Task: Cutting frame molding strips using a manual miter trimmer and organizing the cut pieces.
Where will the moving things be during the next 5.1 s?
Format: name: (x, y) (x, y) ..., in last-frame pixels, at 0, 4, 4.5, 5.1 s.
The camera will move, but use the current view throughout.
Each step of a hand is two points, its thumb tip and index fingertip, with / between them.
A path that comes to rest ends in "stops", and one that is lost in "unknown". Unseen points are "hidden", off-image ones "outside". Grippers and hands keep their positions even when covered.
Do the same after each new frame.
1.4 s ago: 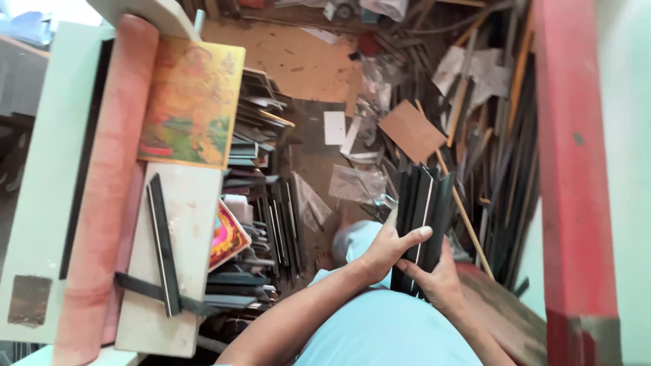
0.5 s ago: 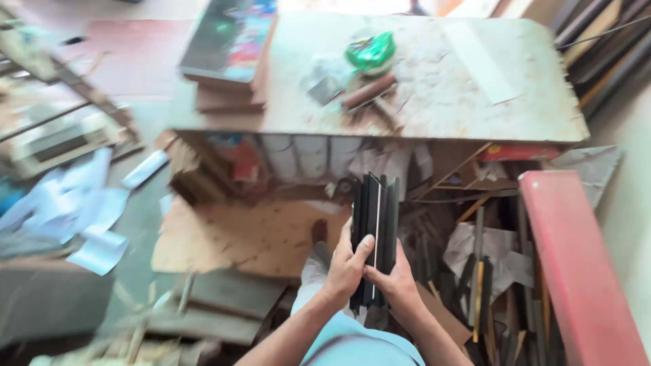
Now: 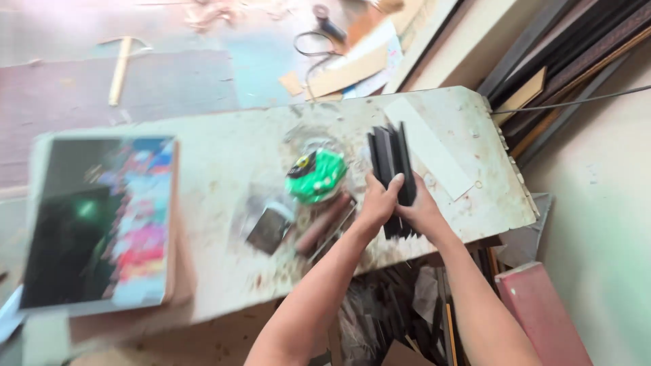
right hand: (388, 201)/(405, 172) outside outside outside

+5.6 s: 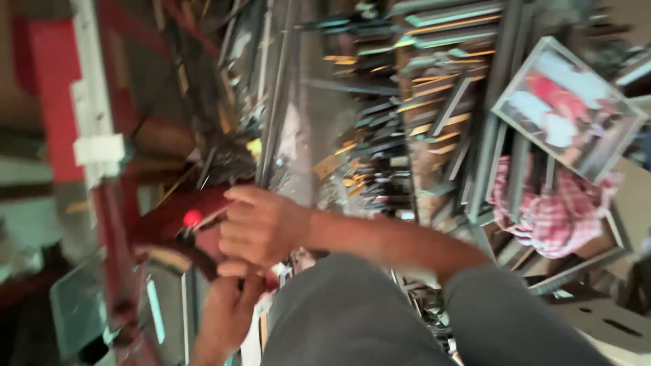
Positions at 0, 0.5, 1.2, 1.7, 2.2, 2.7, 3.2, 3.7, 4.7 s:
black molding strip with white line: (273, 132) (187, 354) outside outside outside outside outside outside outside
miter trimmer lever with red knob: (192, 218) (192, 218) (192, 218) (192, 218) (192, 218) (192, 218) (192, 218) (196, 221) (242, 201)
left hand: (255, 275)/(261, 277) outside outside outside outside outside outside outside outside
right hand: (218, 265)/(235, 240) (163, 246)/(196, 238) (181, 284)/(173, 275) (183, 346)/(164, 352) (166, 333)/(149, 348) (167, 329)/(152, 332) (164, 327)/(147, 323) (163, 271)/(159, 253) (209, 231)/(229, 226)

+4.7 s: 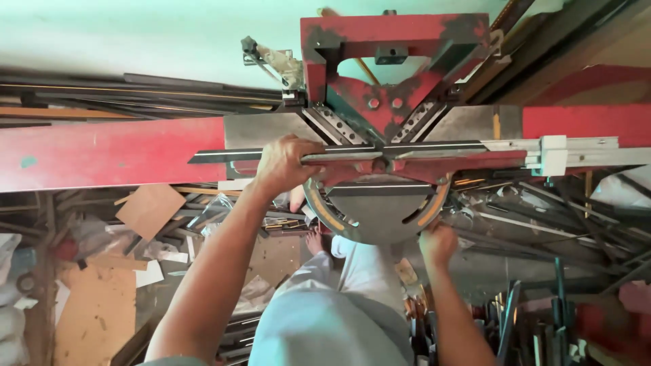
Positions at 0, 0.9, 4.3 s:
black molding strip with white line: (336, 151) (308, 163) hidden
miter trimmer lever with red knob: (439, 234) (461, 213) (457, 225)
left hand: (321, 170)/(323, 151) (320, 172)/(321, 153) outside
right hand: (434, 215)/(431, 231) (447, 192)/(450, 195) outside

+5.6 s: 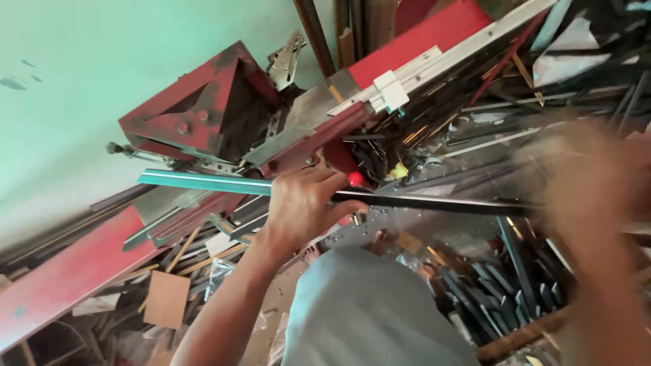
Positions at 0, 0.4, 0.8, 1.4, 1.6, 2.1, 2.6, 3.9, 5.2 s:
black molding strip with white line: (168, 219) (168, 219) (168, 219) (168, 219) (168, 219) (139, 237) hidden (224, 236) outside
black molding strip with white line: (341, 195) (336, 183) (349, 198) (116, 336) (95, 321) (70, 318) (88, 260) (242, 232) outside
left hand: (364, 212)/(344, 186) (354, 185)/(344, 179) (369, 190)/(353, 181) (148, 259)/(136, 251) (132, 255)/(130, 244) (115, 268)/(115, 262) (73, 352)/(55, 332) (135, 127)/(155, 129) (480, 190)/(483, 179)
right hand: (489, 193)/(495, 178) (370, 182)/(387, 176) (368, 148)/(385, 154) (367, 218)/(364, 204) (336, 228)/(331, 216) (363, 233)/(362, 223) (191, 293)/(181, 248) (233, 204)/(236, 222) outside

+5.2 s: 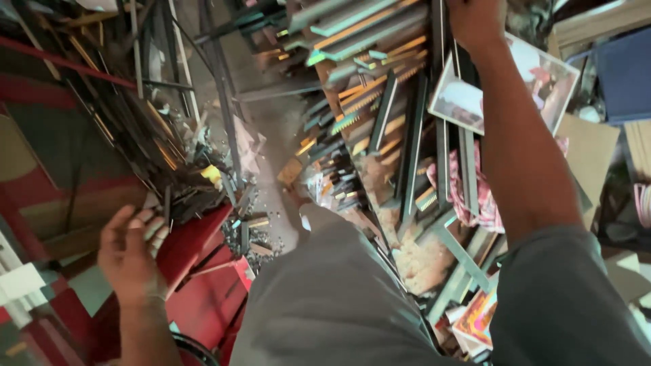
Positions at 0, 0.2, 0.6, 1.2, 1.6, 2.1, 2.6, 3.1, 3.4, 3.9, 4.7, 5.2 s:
black molding strip with white line: (448, 41) (421, 27) (402, 43) (402, 43) (402, 43) (402, 43) hidden hidden hidden hidden hidden hidden
black molding strip with white line: (439, 41) (412, 27) (391, 42) (391, 42) (391, 42) (391, 42) hidden hidden hidden hidden hidden hidden
black molding strip with white line: (444, 163) (444, 163) (444, 163) (444, 163) (458, 170) (201, 188) (99, 313) (146, 329) (94, 336) outside outside outside
left hand: (137, 220)/(129, 207) (151, 211)/(145, 197) (151, 227)/(147, 216) (193, 204)/(191, 192) (189, 219)/(188, 205) (296, 253)/(291, 212) (197, 246)/(174, 240) (168, 270)/(164, 270) (58, 329)/(62, 313) outside outside outside
right hand: outside outside (487, 48)/(519, 31) (459, 186)/(480, 160) (460, 198)/(467, 184) (331, 227)/(327, 213) (209, 232)/(211, 217) (201, 199)/(217, 187) (35, 228)/(21, 224) outside/(22, 324) outside outside

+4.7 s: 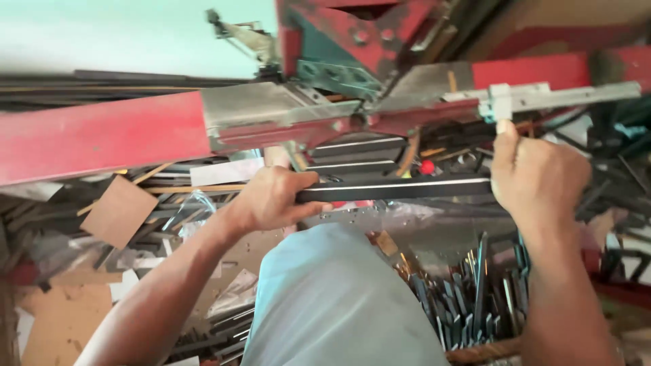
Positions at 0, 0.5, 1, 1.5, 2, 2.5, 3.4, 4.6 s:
black molding strip with white line: (397, 189) (258, 85) (209, 110) (202, 115) (230, 126) (261, 120) (267, 114) (265, 114)
left hand: (324, 208)/(305, 193) (170, 171)/(168, 161) (154, 128)/(151, 132) (215, 132)/(204, 104) (268, 131)/(267, 116) (290, 122)/(296, 107) (289, 119)/(300, 104) (232, 135)/(221, 108)
right hand: (510, 131)/(518, 165) (478, 141)/(476, 162) (365, 172)/(377, 171) (428, 161)/(428, 161) (427, 160)/(426, 159) (425, 162)/(418, 160) (422, 158)/(419, 156) (423, 154)/(419, 152)

